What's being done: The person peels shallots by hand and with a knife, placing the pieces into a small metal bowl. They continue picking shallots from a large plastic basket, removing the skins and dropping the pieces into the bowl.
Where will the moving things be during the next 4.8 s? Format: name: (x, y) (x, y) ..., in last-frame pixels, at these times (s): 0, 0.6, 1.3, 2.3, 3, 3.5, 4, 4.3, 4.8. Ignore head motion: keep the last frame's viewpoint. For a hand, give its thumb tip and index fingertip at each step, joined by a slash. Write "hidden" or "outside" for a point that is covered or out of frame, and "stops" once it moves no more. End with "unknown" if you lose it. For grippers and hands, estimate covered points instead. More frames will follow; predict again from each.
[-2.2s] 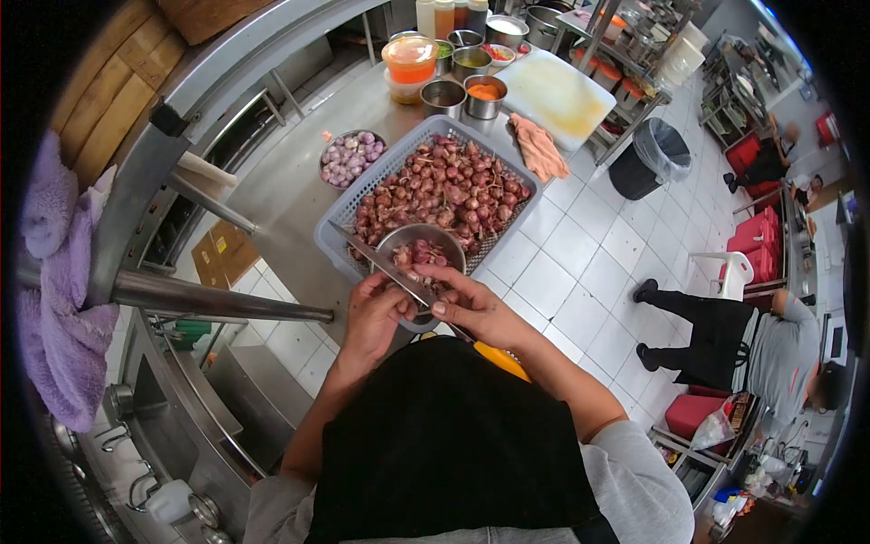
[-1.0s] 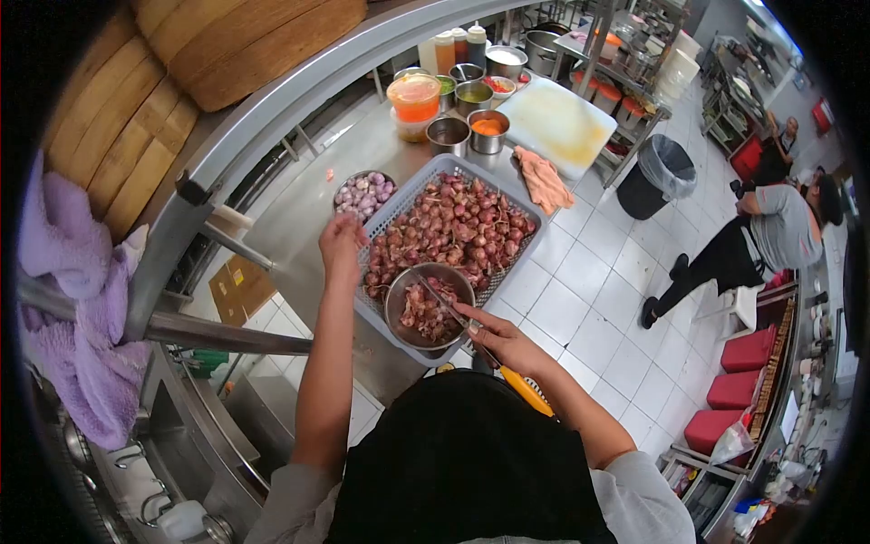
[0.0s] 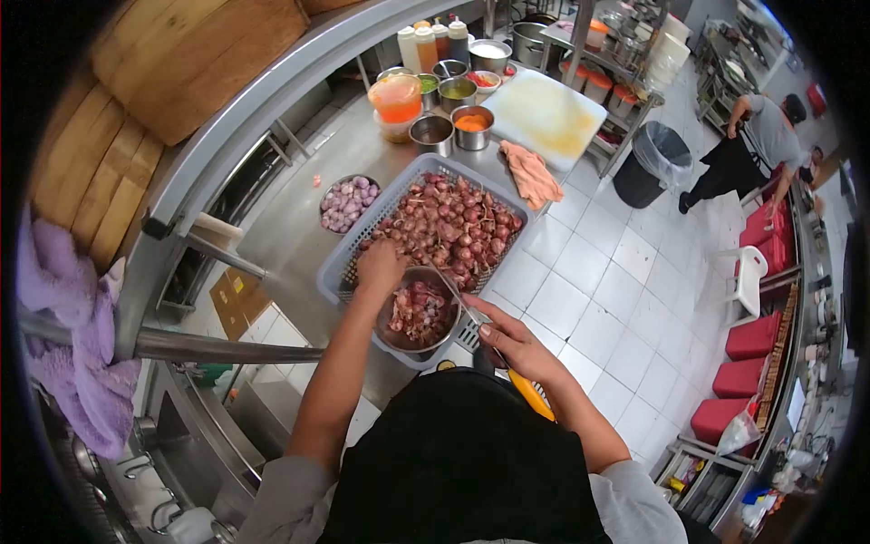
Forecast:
knife with yellow handle: (489, 340) (434, 323) (399, 347) (394, 339) (408, 335) (441, 338) (415, 343) stops
shallot: hidden (393, 307) (378, 339) (383, 341) (393, 332) (385, 326) (391, 328) stops
left hand: (406, 258)/(391, 253) (391, 311)/(390, 293) (375, 330)/(374, 313) (388, 338)/(389, 324) (385, 333)/(385, 316) (373, 330)/(373, 313) (382, 321)/(383, 305) stops
right hand: (480, 331)/(468, 297) (436, 339)/(429, 302) (406, 367)/(396, 319) (403, 355)/(403, 328) (413, 328)/(409, 329) (422, 312)/(427, 312) (415, 344)/(405, 310) (415, 348)/(401, 320) (414, 350)/(406, 309)

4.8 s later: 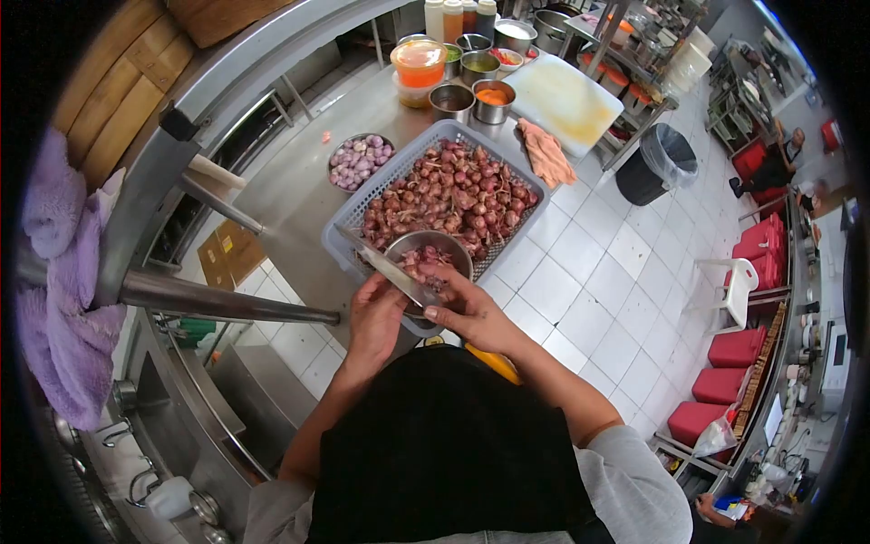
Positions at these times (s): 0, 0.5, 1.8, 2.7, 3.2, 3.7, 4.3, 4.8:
knife with yellow handle: (427, 301) (424, 302) (455, 301) (448, 310) (458, 307) (428, 304) (432, 305) (444, 308)
right hand: (430, 313)/(424, 269) (423, 319)/(419, 273) (441, 268)/(446, 267) (437, 294)/(420, 278) (446, 289)/(431, 267) (433, 315)/(418, 279) (437, 312)/(420, 278) (441, 307)/(421, 283)

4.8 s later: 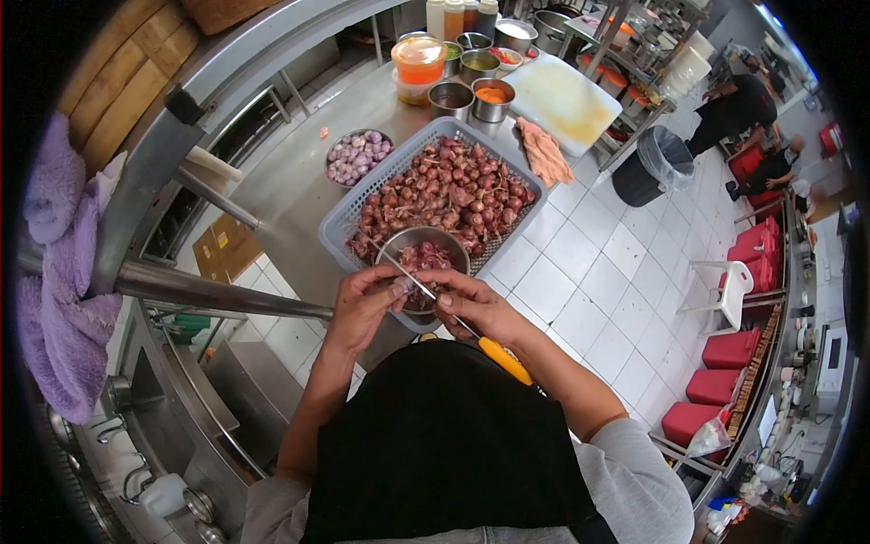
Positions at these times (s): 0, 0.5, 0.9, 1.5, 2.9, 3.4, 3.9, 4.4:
knife with yellow handle: (442, 303) (455, 294) (434, 300) (457, 295) (454, 291) (450, 290) (439, 292) (459, 287)
shallot: (404, 284) (404, 277) (405, 286) (411, 276) (418, 267) (412, 270) (412, 280) (416, 273)
left hand: (398, 286)/(406, 267) (405, 282)/(402, 259) (405, 285)/(402, 260) (407, 284)/(408, 263) (412, 272)/(414, 251) (409, 275)/(406, 253) stops
right hand: (439, 302)/(419, 278) (452, 285)/(430, 264) (443, 310)/(427, 269) (455, 288)/(431, 268) (456, 290)/(433, 262) (454, 294)/(442, 254) (444, 308)/(431, 266) (462, 281)/(438, 261)

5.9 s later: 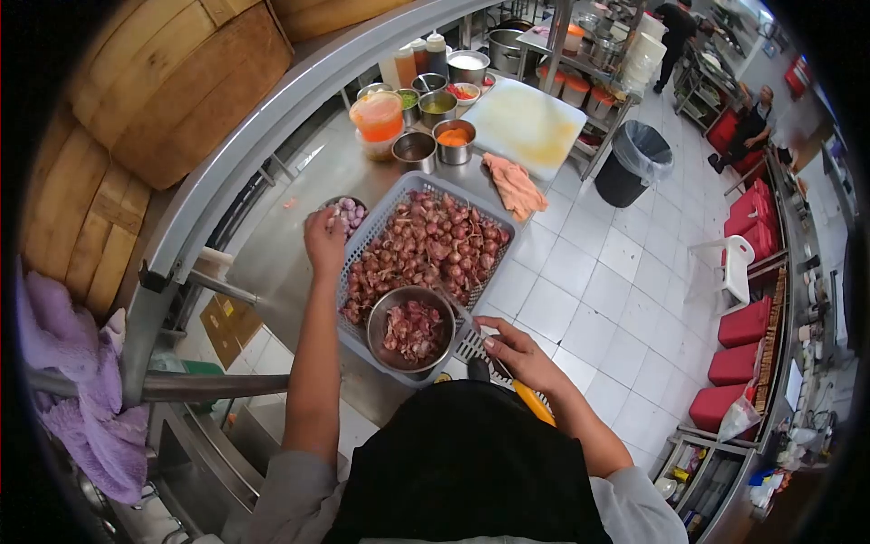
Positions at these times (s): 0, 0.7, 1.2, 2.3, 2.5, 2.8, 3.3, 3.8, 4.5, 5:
knife with yellow handle: (489, 348) (494, 347) (423, 366) (437, 370) (432, 366) (452, 357) (429, 359) (414, 363) (435, 364) (451, 365)
shallot: hidden (401, 253) (392, 356) (412, 351) (411, 349) (402, 342) (393, 341) (394, 354) (400, 342) (391, 343)
left hand: (335, 217)/(330, 210) (406, 261)/(406, 250) (393, 351)/(391, 327) (406, 357)/(407, 343) (402, 351)/(402, 336) (395, 351)/(399, 337) (388, 348)/(388, 333) (393, 351)/(390, 333) (396, 350)/(396, 329) (390, 351)/(388, 334)
right hand: (485, 342)/(477, 322) (498, 349)/(485, 320) (427, 380)/(415, 336) (424, 354)/(425, 349) (421, 346)/(423, 350) (430, 327)/(429, 333) (426, 357)/(419, 337) (414, 374)/(407, 339) (421, 344)/(415, 343) (439, 350)/(429, 335)

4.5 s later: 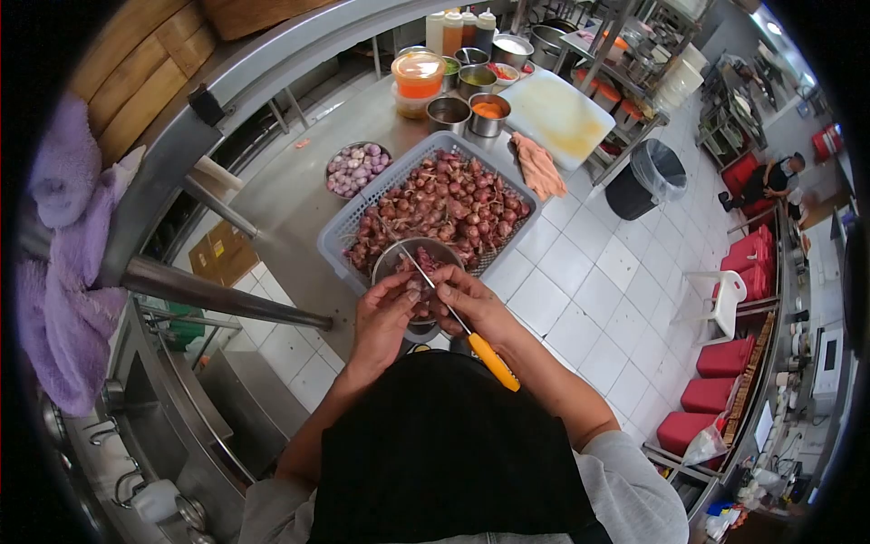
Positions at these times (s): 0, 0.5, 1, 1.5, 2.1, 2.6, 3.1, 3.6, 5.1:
knife with yellow handle: (451, 310) (462, 318) (433, 314) (432, 313) (447, 308) (437, 315) (456, 303) (458, 297) (464, 314)
shallot: (415, 284) (405, 284) (402, 302) (402, 304) (413, 287) (412, 291) (418, 287) (421, 283) (416, 279)
right hand: (442, 286)/(433, 286) (454, 299)/(445, 284) (437, 326)/(428, 279) (435, 328)/(429, 282) (446, 309)/(432, 278) (443, 315)/(427, 280) (456, 298)/(433, 281) stops

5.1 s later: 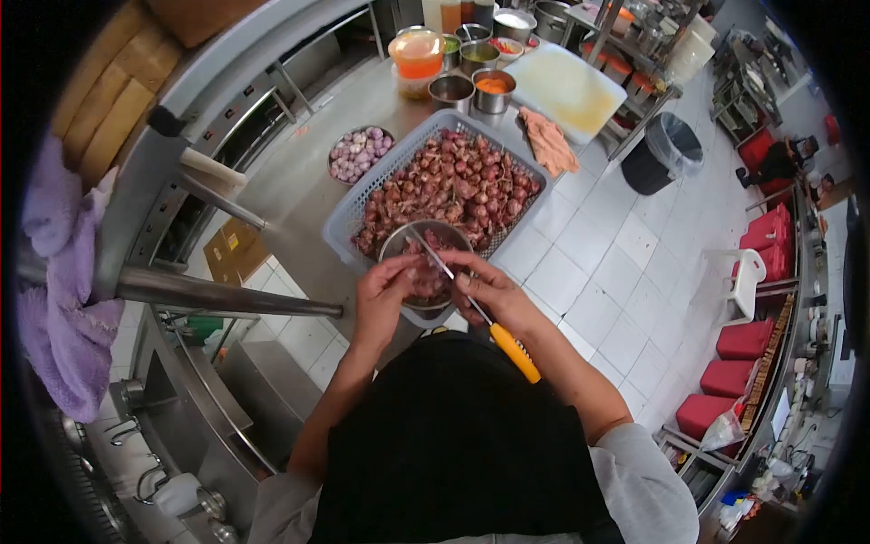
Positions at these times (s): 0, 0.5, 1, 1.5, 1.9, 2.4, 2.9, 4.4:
knife with yellow handle: (469, 299) (483, 307) (502, 296) (517, 294) (522, 287) (535, 273) (538, 296) (462, 294)
shallot: (420, 264) (426, 249) (386, 203) (347, 134) hidden hidden hidden hidden
shallot: hidden hidden hidden hidden hidden hidden (467, 205) (444, 277)
left hand: (413, 270)/(419, 256) (418, 267)/(433, 246) (381, 212)/(393, 198) (338, 137)/(346, 125) (335, 136)/(345, 118) (444, 220)/(449, 208) (473, 214)/(470, 202) (426, 273)/(429, 253)
right hand: (462, 277)/(441, 257) (473, 281)/(462, 261) (496, 271)/(480, 257) (518, 277)/(503, 267) (523, 271)/(511, 262) (535, 257)/(518, 237) (546, 285)/(531, 257) (461, 280)/(452, 268)

